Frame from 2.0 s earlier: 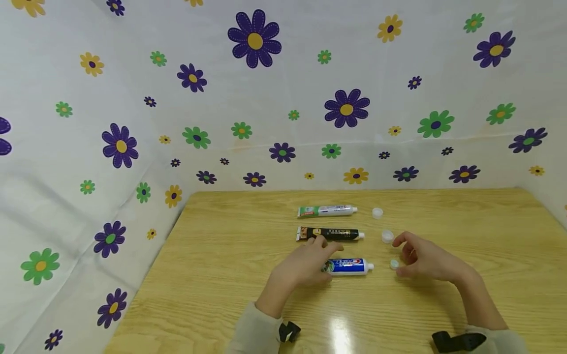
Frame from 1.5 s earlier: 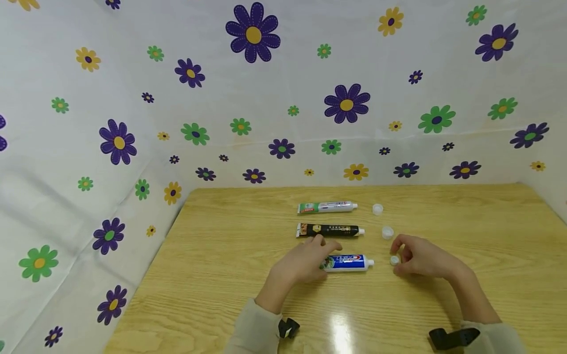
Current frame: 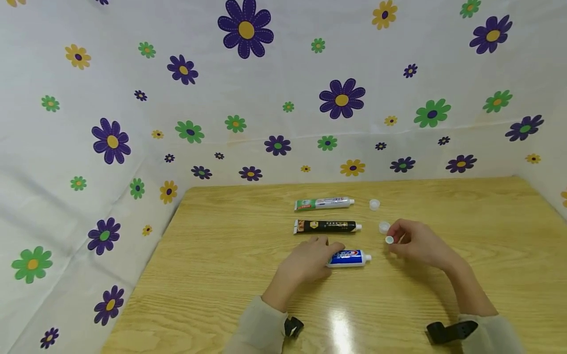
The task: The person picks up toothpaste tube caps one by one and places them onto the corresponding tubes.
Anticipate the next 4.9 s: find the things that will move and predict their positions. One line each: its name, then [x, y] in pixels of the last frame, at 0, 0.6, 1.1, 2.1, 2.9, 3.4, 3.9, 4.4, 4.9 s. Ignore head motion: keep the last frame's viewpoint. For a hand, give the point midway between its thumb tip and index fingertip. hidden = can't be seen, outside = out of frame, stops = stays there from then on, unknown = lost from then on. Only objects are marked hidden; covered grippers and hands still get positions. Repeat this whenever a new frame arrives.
blue Crest toothpaste tube: [336, 259] [336, 259] [327, 243] [321, 226] [322, 227] stops
small white toothpaste cap: [389, 240] [392, 232] [390, 230] [383, 227] [376, 226] [374, 226] [370, 227] stops
left hand: [326, 253] [329, 253] [321, 239] [312, 224] [314, 225] stops
right hand: [372, 239] [376, 230] [373, 229] [365, 227] [359, 224] [358, 225] [355, 226] stops

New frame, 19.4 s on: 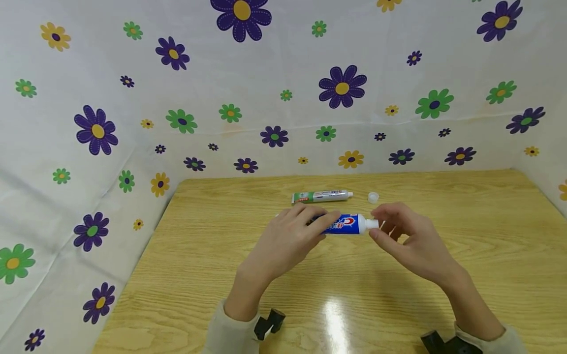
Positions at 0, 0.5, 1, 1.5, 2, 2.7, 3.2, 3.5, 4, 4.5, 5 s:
blue Crest toothpaste tube: [328, 225] [329, 227] [325, 223] [327, 222] [323, 222] [325, 225] [322, 231] [319, 233] [315, 235] [321, 229] [323, 231]
left hand: [322, 224] [323, 226] [322, 221] [325, 222] [319, 222] [321, 224] [319, 229] [319, 231] [315, 234] [317, 229] [318, 226]

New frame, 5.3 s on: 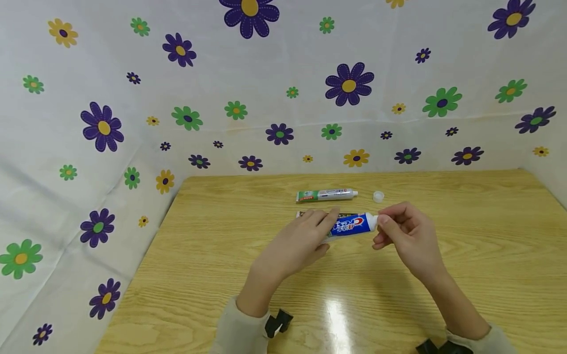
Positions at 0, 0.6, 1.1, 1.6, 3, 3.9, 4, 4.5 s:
blue Crest toothpaste tube: [332, 227] [340, 223] [354, 219] [348, 222] [343, 259] stops
small white toothpaste cap: [377, 220] [384, 216] [402, 209] [390, 218] [383, 259] stops
left hand: [323, 224] [323, 222] [321, 225] [315, 227] [313, 258] [312, 257] [312, 257] [314, 248]
right hand: [364, 215] [372, 211] [389, 204] [377, 214] [367, 253] [366, 254] [366, 254] [378, 232]

